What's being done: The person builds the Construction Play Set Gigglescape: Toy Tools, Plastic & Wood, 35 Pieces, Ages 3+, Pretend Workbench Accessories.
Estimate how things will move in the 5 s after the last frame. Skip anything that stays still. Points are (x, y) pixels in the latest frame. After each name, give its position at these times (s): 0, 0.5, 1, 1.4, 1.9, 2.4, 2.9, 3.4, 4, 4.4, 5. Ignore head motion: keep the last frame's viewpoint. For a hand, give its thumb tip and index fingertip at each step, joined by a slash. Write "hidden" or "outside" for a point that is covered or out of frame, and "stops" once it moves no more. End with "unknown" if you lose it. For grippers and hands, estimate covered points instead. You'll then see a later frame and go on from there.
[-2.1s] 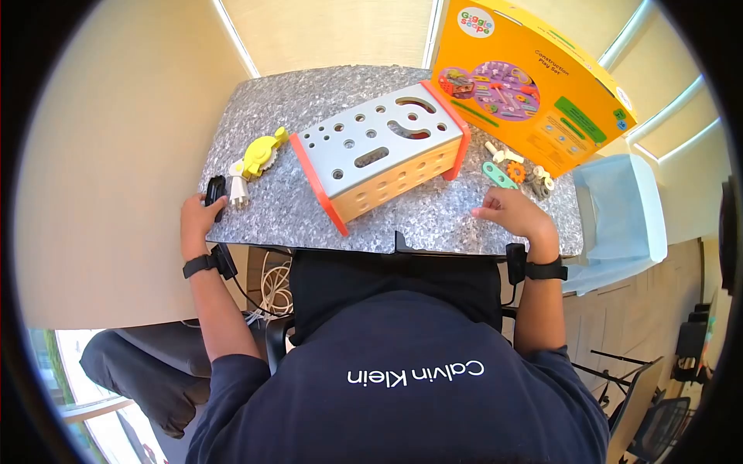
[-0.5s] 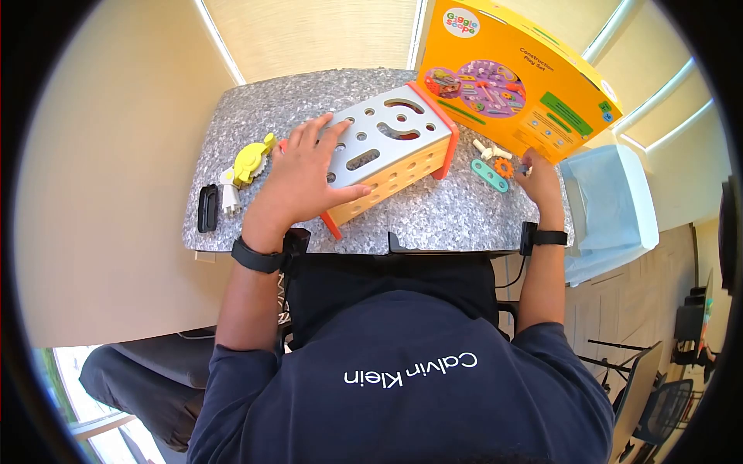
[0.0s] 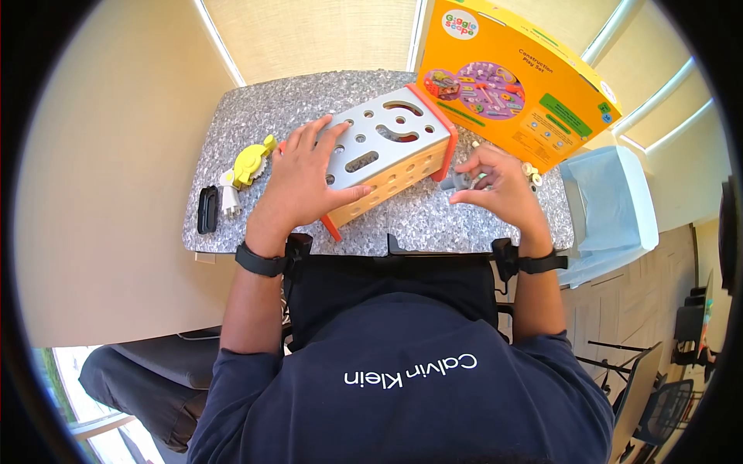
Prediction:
wooden toy workbench with red ends: (371, 157) (370, 156) (371, 153) (370, 156) (370, 157) (346, 143) (359, 125) (381, 143) (378, 148) (385, 151) (389, 150)
gray toy bolt: (456, 182) (420, 177) (415, 171) hidden hidden hidden hidden (336, 116) (343, 113) (346, 119) (348, 123)
gray toy nut: (532, 188) (532, 188) (532, 188) (532, 188) (532, 190) (534, 187) (527, 194) (517, 188) (492, 173) (437, 164) (410, 153)
left hand: (365, 187)/(342, 122) (361, 186)/(342, 122) (365, 192)/(346, 126) (413, 193)/(414, 132) (409, 166)/(428, 132) (375, 161)/(397, 108) (369, 131)/(350, 67) (339, 121)/(325, 83) (336, 92)/(333, 83) (341, 101)/(340, 85) (355, 103)/(353, 86)
right hand: (453, 195)/(462, 166) (412, 194)/(432, 175) (403, 187)/(428, 165) (428, 181)/(441, 168) (524, 200)/(532, 188) (526, 192)/(537, 187) (519, 192)/(532, 183) (499, 180)/(505, 173) (497, 161)/(479, 171) (434, 176)/(425, 167) (401, 158)/(404, 132)

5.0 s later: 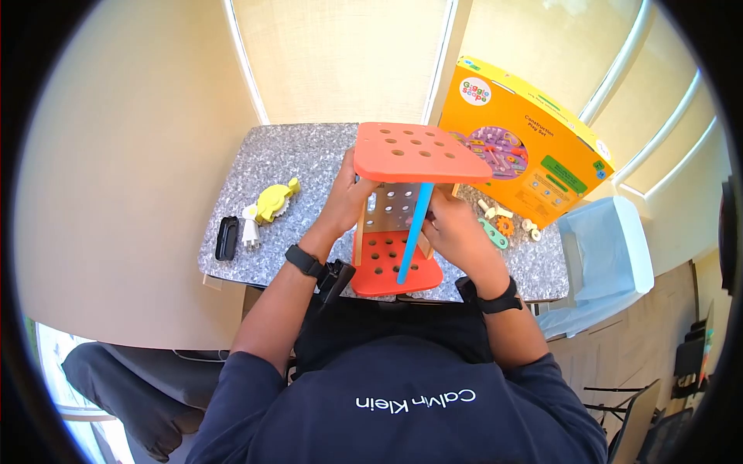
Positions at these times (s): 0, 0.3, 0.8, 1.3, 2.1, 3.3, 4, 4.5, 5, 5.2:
gray toy nut: (428, 215) (399, 194) (383, 185) hidden hidden hidden hidden hidden hidden hidden
left hand: (381, 163)/(378, 145) (372, 162)/(379, 151) (373, 159)/(383, 152) (376, 164)/(388, 156) (374, 159)/(386, 161) (375, 165)/(384, 159) (369, 160)/(378, 150) (372, 163)/(379, 153) (377, 167)/(388, 167) (371, 168)/(386, 177)
right hand: (416, 214)/(421, 192) (394, 202)/(398, 179) (385, 188)/(387, 171) (388, 163)/(387, 202) (382, 173)/(380, 181) (384, 175)/(383, 169) (383, 177)/(383, 168) (386, 187)/(379, 185) (380, 182)/(379, 175) (380, 175)/(380, 188)

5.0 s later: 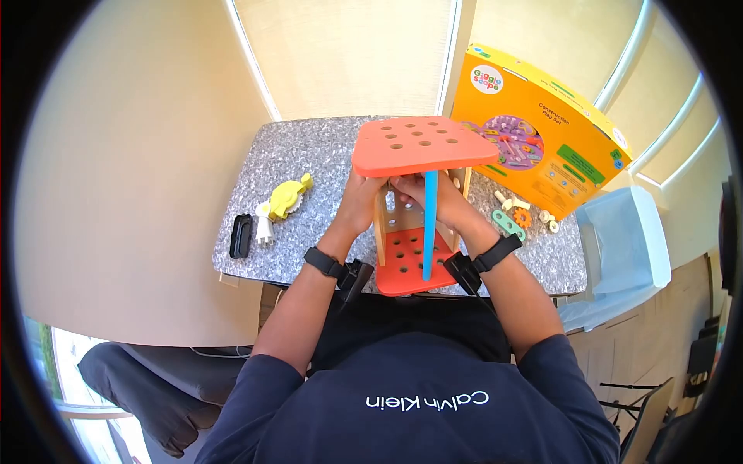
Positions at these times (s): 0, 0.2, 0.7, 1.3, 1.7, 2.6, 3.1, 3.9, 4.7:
left hand: (388, 161)/(400, 160) (382, 162)/(398, 170) (372, 160)/(396, 169) (381, 160)/(403, 162) (376, 159)/(395, 162) (375, 159)/(401, 169) (378, 161)/(398, 168) (382, 168)/(385, 149) (380, 162)/(403, 164)
right hand: (392, 176)/(391, 169) (393, 169)/(393, 181) (390, 166)/(397, 204) (392, 169)/(402, 202) (390, 168)/(398, 203) (392, 167)/(396, 192) (396, 168)/(401, 195) (387, 180)/(386, 182) (388, 179)/(388, 177)

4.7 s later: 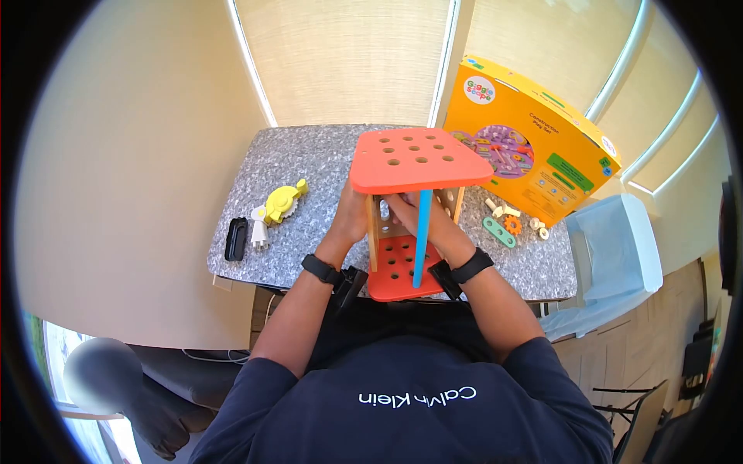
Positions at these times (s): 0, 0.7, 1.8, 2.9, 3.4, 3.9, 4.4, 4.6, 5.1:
wooden toy workbench with red ends: (413, 211) (412, 210) (417, 212) (397, 185) (411, 197) (412, 201) (413, 199) (410, 199) (413, 204)
gray toy bolt: hidden hidden hidden (361, 189) (389, 221) (414, 237) (437, 220) stops
left hand: (374, 169)/(396, 171) (365, 165)/(391, 169) (366, 167)/(384, 166) (404, 202)/(368, 132) (413, 246)/(390, 159) (360, 252)/(358, 168) (381, 237)/(369, 160) (382, 233)/(368, 158) (390, 232)/(375, 160)
right hand: (382, 186)/(381, 184) (377, 187)/(373, 189) (385, 180)/(386, 209) (445, 216)/(456, 179) (461, 248)/(471, 190) (482, 248)/(473, 188) (476, 225)/(462, 183) (469, 222)/(454, 183) (462, 228)/(449, 198)

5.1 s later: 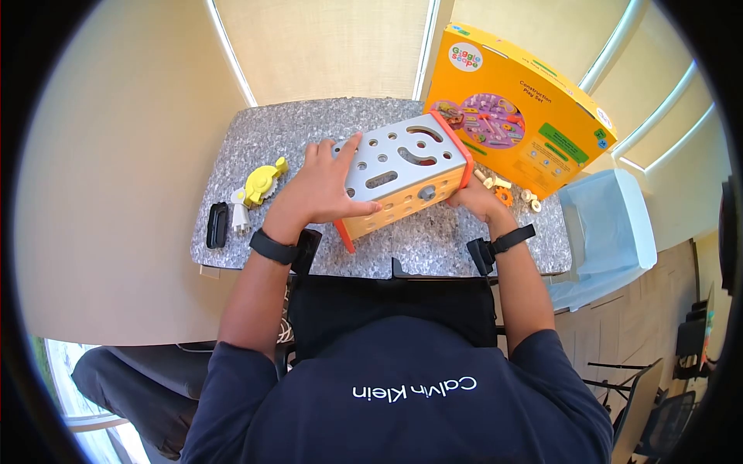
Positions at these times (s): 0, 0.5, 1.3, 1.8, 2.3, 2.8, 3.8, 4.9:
orange toy gear: (503, 196) (503, 196) (503, 196) (503, 196) (510, 190) (447, 191) (396, 209) (397, 207)
white toy peg bolt: (502, 182) (500, 179) (499, 175) (510, 182) (522, 190) (473, 194) (433, 206) (410, 227)
left hand: (373, 207)/(355, 132) (377, 208)/(362, 133) (377, 209)/(362, 134) (378, 207)/(361, 134) (378, 206)/(360, 134) (425, 190)/(414, 174) (387, 212)/(383, 190) (387, 218)/(391, 181)
right hand: (450, 200)/(436, 169) (477, 195)/(470, 168) (504, 175)/(504, 165) (508, 202)/(513, 185) (508, 195)/(518, 181) (450, 201)/(454, 164) (419, 212)/(425, 188) (412, 245)/(420, 228)

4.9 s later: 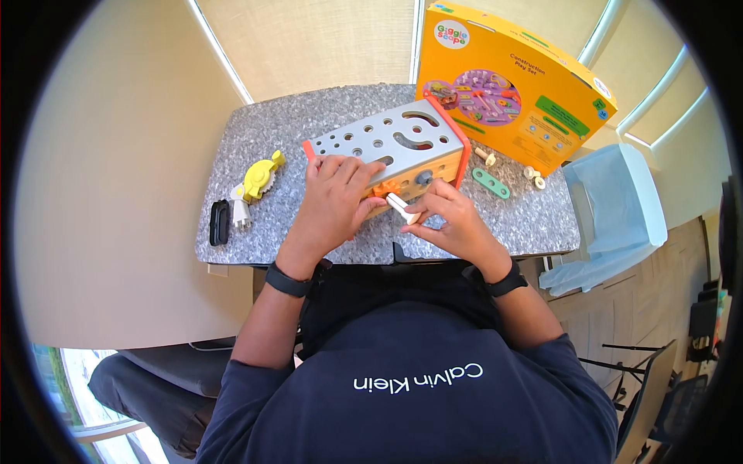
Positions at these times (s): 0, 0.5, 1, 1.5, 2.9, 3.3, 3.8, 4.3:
white toy peg bolt: (531, 173) (531, 173) (531, 173) (531, 173) (531, 173) (528, 168) (452, 102) (348, 164)
left hand: (380, 201)/(381, 163) (382, 198)/(380, 162) (380, 195)/(377, 163) (383, 194)/(377, 165) (368, 181)/(364, 157) (370, 182)/(363, 158) (376, 184)/(365, 149) (368, 193)/(365, 160)
right hand: (407, 227)/(414, 209) (389, 224)/(398, 204) (388, 209)/(393, 159) (389, 206)/(389, 159) (533, 176)/(542, 167) (522, 173)/(529, 163) (472, 152)/(472, 134) (364, 196)/(365, 180)

